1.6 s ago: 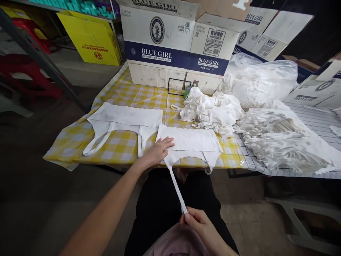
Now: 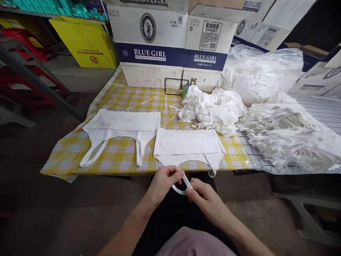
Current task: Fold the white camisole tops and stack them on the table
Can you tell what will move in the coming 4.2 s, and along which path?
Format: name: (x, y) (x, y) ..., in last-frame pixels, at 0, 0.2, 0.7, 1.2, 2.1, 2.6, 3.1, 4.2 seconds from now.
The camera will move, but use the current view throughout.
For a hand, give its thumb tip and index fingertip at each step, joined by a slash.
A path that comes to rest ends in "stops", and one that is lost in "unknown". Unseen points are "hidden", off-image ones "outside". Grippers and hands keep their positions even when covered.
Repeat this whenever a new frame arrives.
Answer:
left hand: (184, 172)/(183, 180) (182, 170)/(179, 180) (178, 162)/(174, 172) (177, 153)/(178, 152) (177, 148)/(175, 152) (176, 148)/(174, 152) (175, 148)/(175, 152) (159, 135)/(155, 136)
right hand: (188, 188)/(193, 199) (189, 183)/(189, 173) (183, 170)/(177, 171) (183, 150)/(181, 152) (180, 147)/(178, 151) (179, 146)/(177, 150) (180, 147)/(178, 152) (214, 134)/(218, 136)

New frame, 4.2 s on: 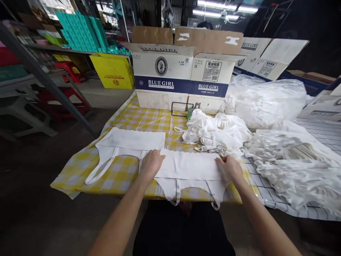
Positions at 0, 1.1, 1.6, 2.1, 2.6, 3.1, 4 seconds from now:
white camisole top: (190, 169) (200, 127) (130, 128) (113, 159) (134, 145) (136, 142) (130, 143)
left hand: (163, 156)/(159, 157) (148, 112)/(148, 111) (31, 107)/(48, 108) (71, 137)/(73, 143) (107, 127)/(109, 129) (112, 126)/(113, 127) (200, 136)/(197, 126)
right hand: (219, 158)/(222, 162) (254, 116)/(246, 120) (214, 108)/(214, 125) (154, 142)/(163, 148) (162, 135)/(162, 138) (162, 133)/(164, 132) (224, 112)/(223, 117)

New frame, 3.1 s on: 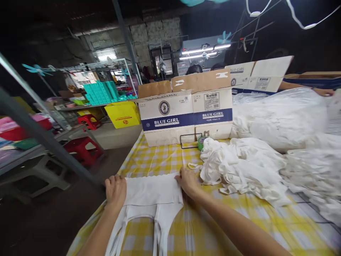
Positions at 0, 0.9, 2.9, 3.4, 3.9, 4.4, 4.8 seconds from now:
white camisole top: (152, 195) (147, 228) stops
white camisole top: hidden (234, 162) (238, 247) (238, 244) (263, 253) (267, 242) (258, 255)
left hand: (125, 180)/(126, 179) (226, 178)/(218, 165) unknown
right hand: (179, 176)/(180, 174) (246, 146)/(247, 151) (265, 204)/(274, 215) (268, 230)/(261, 233) (279, 214)/(278, 217) (291, 189)/(278, 187) (278, 241)/(259, 233)

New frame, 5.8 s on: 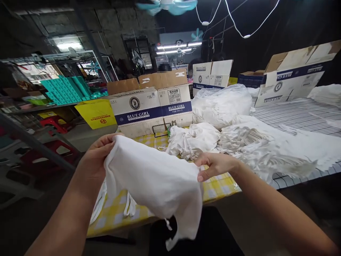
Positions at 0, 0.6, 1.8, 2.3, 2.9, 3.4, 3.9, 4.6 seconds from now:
white camisole top: (156, 181) (165, 182) (189, 184) (181, 195) (185, 197) (185, 188) (184, 186) (182, 180)
right hand: (203, 181)/(201, 182) (208, 167)/(208, 169) (273, 144)/(270, 155) (263, 176)/(269, 173) (212, 168)/(218, 172) (204, 169)/(204, 165) (205, 164)/(208, 165) (202, 175)/(198, 165)

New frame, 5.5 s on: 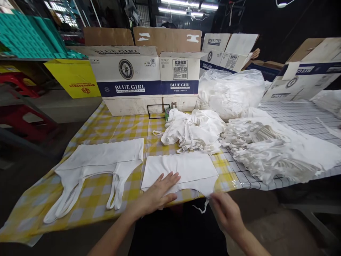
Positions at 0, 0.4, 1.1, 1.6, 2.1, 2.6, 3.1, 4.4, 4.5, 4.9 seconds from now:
left hand: (175, 194)/(180, 176) (179, 176)/(182, 164) (208, 185)/(211, 168) (207, 182)/(211, 169) (265, 227)/(267, 237) (222, 196)/(223, 205) (195, 177)/(196, 180) (194, 181)/(196, 181) (193, 183)/(195, 184) (177, 182)/(185, 172)
right hand: (215, 200)/(211, 196) (209, 203)/(205, 199) outside/(257, 249) outside (266, 217)/(257, 213) (233, 199)/(227, 197) (205, 177)/(206, 178) (205, 177)/(199, 177) (210, 182)/(201, 180) (231, 221)/(230, 208)

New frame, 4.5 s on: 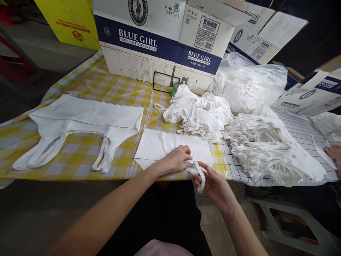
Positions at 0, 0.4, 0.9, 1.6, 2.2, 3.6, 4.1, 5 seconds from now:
white camisole top: (172, 150) (176, 153) (175, 158) (168, 163) (171, 160) (174, 153) stops
left hand: (189, 164)/(190, 166) (173, 159)/(183, 152) (156, 166)/(167, 156) (156, 166)/(165, 156) (159, 180)/(167, 168) (161, 157)/(162, 159) (159, 157)/(159, 161) (140, 139)/(137, 138)
right hand: (208, 167)/(197, 164) (217, 205)/(218, 193) (145, 191)/(139, 195) outside (164, 193)/(164, 212) (167, 157)/(164, 159) (165, 155)/(165, 160) (205, 154)/(205, 150)

